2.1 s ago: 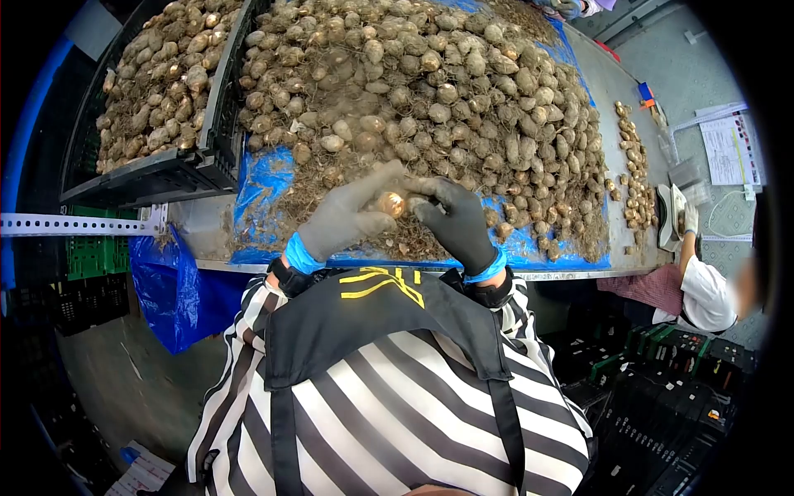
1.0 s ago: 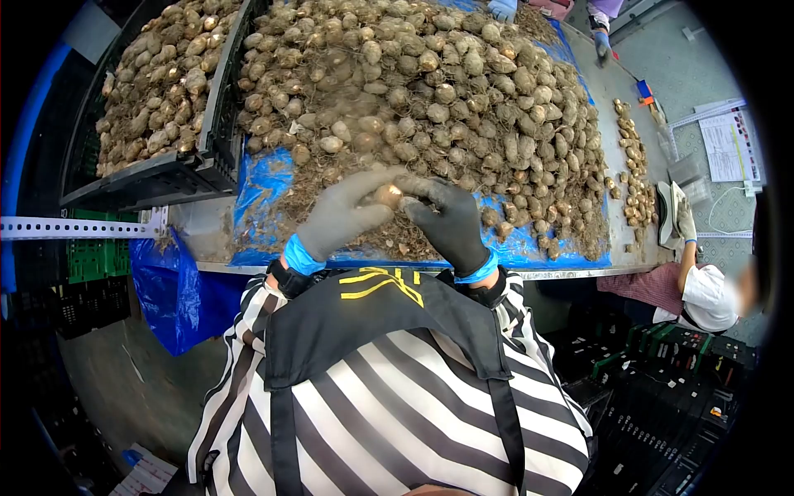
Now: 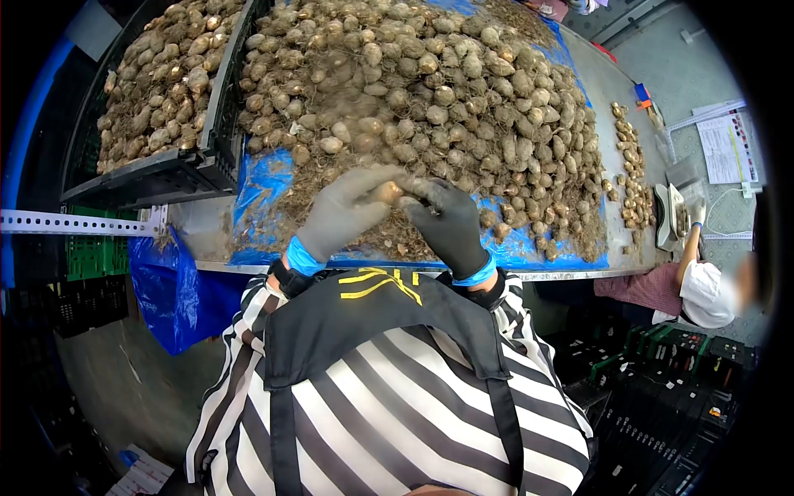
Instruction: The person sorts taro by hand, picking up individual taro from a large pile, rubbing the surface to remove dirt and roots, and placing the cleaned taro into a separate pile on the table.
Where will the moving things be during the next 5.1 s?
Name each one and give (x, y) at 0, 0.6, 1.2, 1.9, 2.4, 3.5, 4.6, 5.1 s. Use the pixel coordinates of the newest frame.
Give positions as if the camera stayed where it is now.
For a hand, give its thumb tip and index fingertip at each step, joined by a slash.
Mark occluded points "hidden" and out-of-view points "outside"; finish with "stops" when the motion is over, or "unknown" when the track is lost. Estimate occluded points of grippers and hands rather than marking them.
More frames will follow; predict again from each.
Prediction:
small brown taro with a pale tip: (388, 192) (376, 183) (370, 172) (375, 174) (367, 176) (351, 166) (377, 190) (375, 189)
left hand: (385, 207)/(396, 168) (376, 199)/(377, 166) (374, 189)/(370, 148) (372, 187)/(377, 158) (369, 192)/(369, 160) (360, 177)/(360, 152) (369, 201)/(376, 171) (370, 201)/(377, 169)
right hand: (407, 205)/(405, 187) (401, 214)/(400, 206) (391, 215)/(391, 209) (400, 189)/(398, 179) (400, 197)/(401, 180) (385, 222)/(383, 217) (398, 186)/(397, 177) (403, 182)/(403, 171)

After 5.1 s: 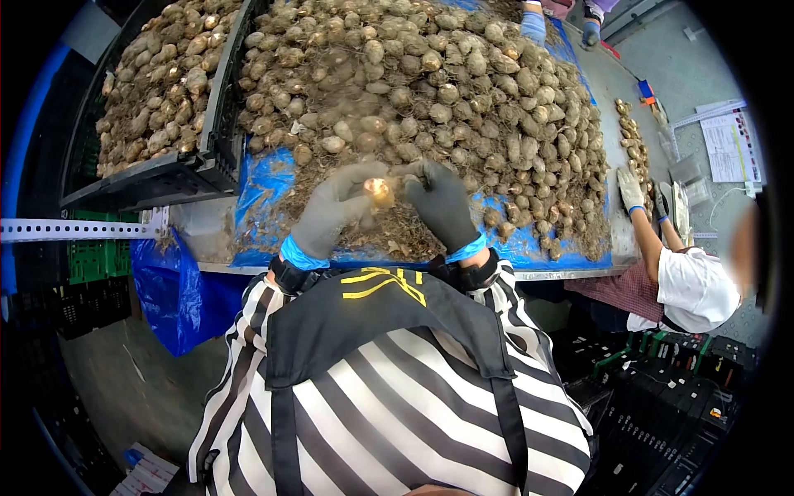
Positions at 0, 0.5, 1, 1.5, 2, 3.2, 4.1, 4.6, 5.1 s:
small brown taro with a pale tip: (378, 191) (376, 187) (372, 185) (379, 187) (407, 176) (401, 187) (416, 187) (423, 199) (558, 229)
left hand: (373, 203)/(380, 170) (376, 202)/(380, 166) (374, 205)/(375, 163) (376, 183)/(381, 161) (366, 181)/(376, 169) (396, 205)/(388, 195) (405, 193)/(392, 157) (429, 227)/(420, 220) (379, 213)/(377, 205)
right hand: (406, 183)/(407, 171) (400, 198)/(398, 182) (407, 196)/(406, 191) (387, 208)/(390, 161) (410, 199)/(403, 155) (403, 185)/(393, 163) (421, 171)/(403, 157) (429, 174)/(416, 173) (550, 215)/(573, 200)

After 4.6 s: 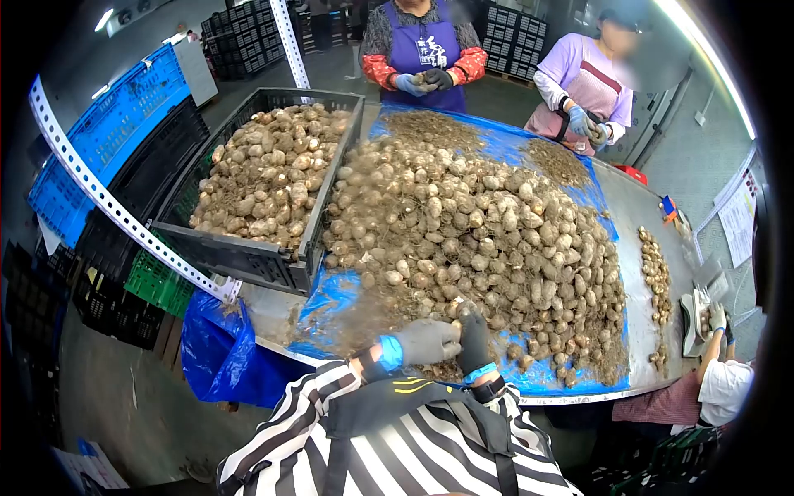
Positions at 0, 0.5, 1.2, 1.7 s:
small brown taro with a pale tip: (457, 327) (566, 354) (591, 372) hidden
left hand: (458, 348)/(452, 343) (421, 333)/(420, 328) (421, 336)/(423, 334) (416, 334)/(419, 329)
right hand: (464, 309)/(454, 307) (560, 342)/(581, 328) (591, 364)/(597, 359) (604, 317)/(597, 305)

